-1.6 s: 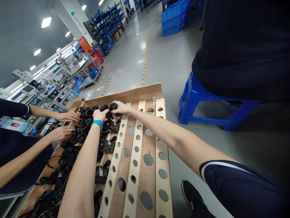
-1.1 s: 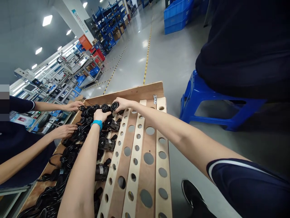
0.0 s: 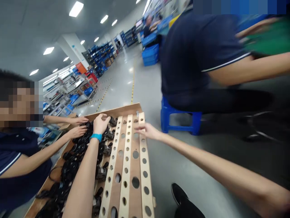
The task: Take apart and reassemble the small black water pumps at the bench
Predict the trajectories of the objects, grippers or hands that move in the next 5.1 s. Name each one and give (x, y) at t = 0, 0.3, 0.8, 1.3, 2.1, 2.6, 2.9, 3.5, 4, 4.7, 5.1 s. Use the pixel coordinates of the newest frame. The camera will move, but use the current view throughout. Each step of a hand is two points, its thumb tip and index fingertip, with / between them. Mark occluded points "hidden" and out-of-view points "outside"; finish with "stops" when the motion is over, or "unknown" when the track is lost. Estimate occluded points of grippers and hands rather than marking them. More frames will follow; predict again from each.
left hand: (111, 118)/(108, 117) (256, 147)/(235, 135) unknown
right hand: (136, 131)/(133, 130) outside unknown

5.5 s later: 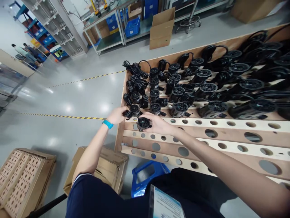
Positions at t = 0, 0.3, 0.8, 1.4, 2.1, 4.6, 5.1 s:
black water pump with cord: (144, 124) (145, 126) (141, 124) (136, 125) (134, 124) hidden hidden
right hand: (144, 129)/(137, 119) (142, 133)/(137, 121) (140, 131)/(136, 119) (135, 131)/(131, 121) (134, 130)/(134, 120) unknown

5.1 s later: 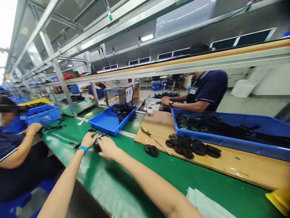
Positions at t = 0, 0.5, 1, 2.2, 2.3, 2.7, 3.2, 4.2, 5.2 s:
black water pump with cord: (98, 144) (106, 151) (156, 178) outside outside outside outside outside outside
black water pump with cord: (98, 137) (110, 139) (139, 149) stops
left hand: (98, 134)/(97, 135) (108, 140)/(109, 138) (141, 156)/(143, 156) outside/(202, 215) outside/(201, 216) unknown
right hand: (103, 151)/(101, 141) (108, 155)/(109, 148) (153, 183)/(153, 172) outside outside outside outside/(234, 216) outside outside

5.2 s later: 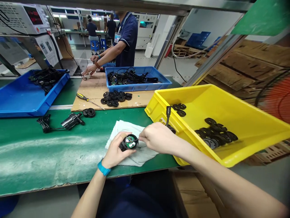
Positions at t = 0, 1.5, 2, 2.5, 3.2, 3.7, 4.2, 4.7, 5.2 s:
round black slotted pump cover: (89, 113) (89, 113) (89, 113) (95, 120) (98, 147) (125, 139) (129, 135) stops
left hand: (136, 151)/(133, 135) (132, 144)/(133, 131) (99, 122)/(98, 116) (99, 124)/(95, 116) (96, 151)/(104, 141) (129, 143)/(124, 130) (133, 136)/(125, 128) (137, 138)/(128, 129) (136, 137)/(127, 128)
right hand: (142, 137)/(147, 143) (135, 128)/(137, 129) (135, 129)/(136, 131) (137, 129)/(136, 129) (136, 130)/(136, 132) (135, 129)/(135, 129) stops

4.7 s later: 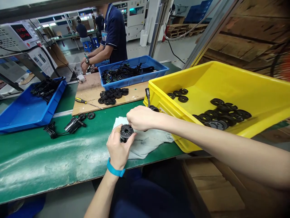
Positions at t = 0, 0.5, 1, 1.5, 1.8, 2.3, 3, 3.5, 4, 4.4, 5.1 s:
left hand: (134, 133)/(124, 125) (132, 132)/(123, 125) (129, 133)/(120, 125) (133, 136)/(125, 121) (130, 133)/(122, 120) (131, 134)/(125, 122) (128, 134)/(125, 122) (120, 131)/(125, 125) (122, 129)/(125, 125) (126, 129)/(128, 122) (123, 127)/(128, 125)
right hand: (132, 123)/(132, 124) (132, 123)/(132, 124) (128, 125)/(131, 127) (130, 124)/(132, 125) (129, 123)/(131, 125) (136, 136)/(133, 131) (127, 129)/(127, 117) (126, 129)/(124, 117) stops

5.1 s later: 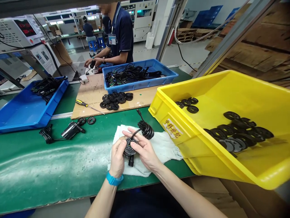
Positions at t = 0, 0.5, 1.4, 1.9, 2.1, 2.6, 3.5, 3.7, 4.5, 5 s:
left hand: (125, 139)/(131, 137) (125, 140)/(131, 137) (127, 140)/(131, 140) (127, 139)/(129, 139) (124, 140)/(128, 137) (138, 148)/(132, 140) (141, 152)/(135, 142) (139, 150)/(134, 140) (134, 149)/(133, 141) (131, 148)/(129, 137)
right hand: (130, 143)/(127, 129) (130, 142)/(127, 131) (130, 143)/(124, 133) (131, 141)/(123, 137) (130, 141)/(122, 137) (140, 157)/(134, 143) (142, 139)/(137, 141) (141, 138)/(135, 139) (137, 150)/(135, 139) (134, 142)/(126, 135)

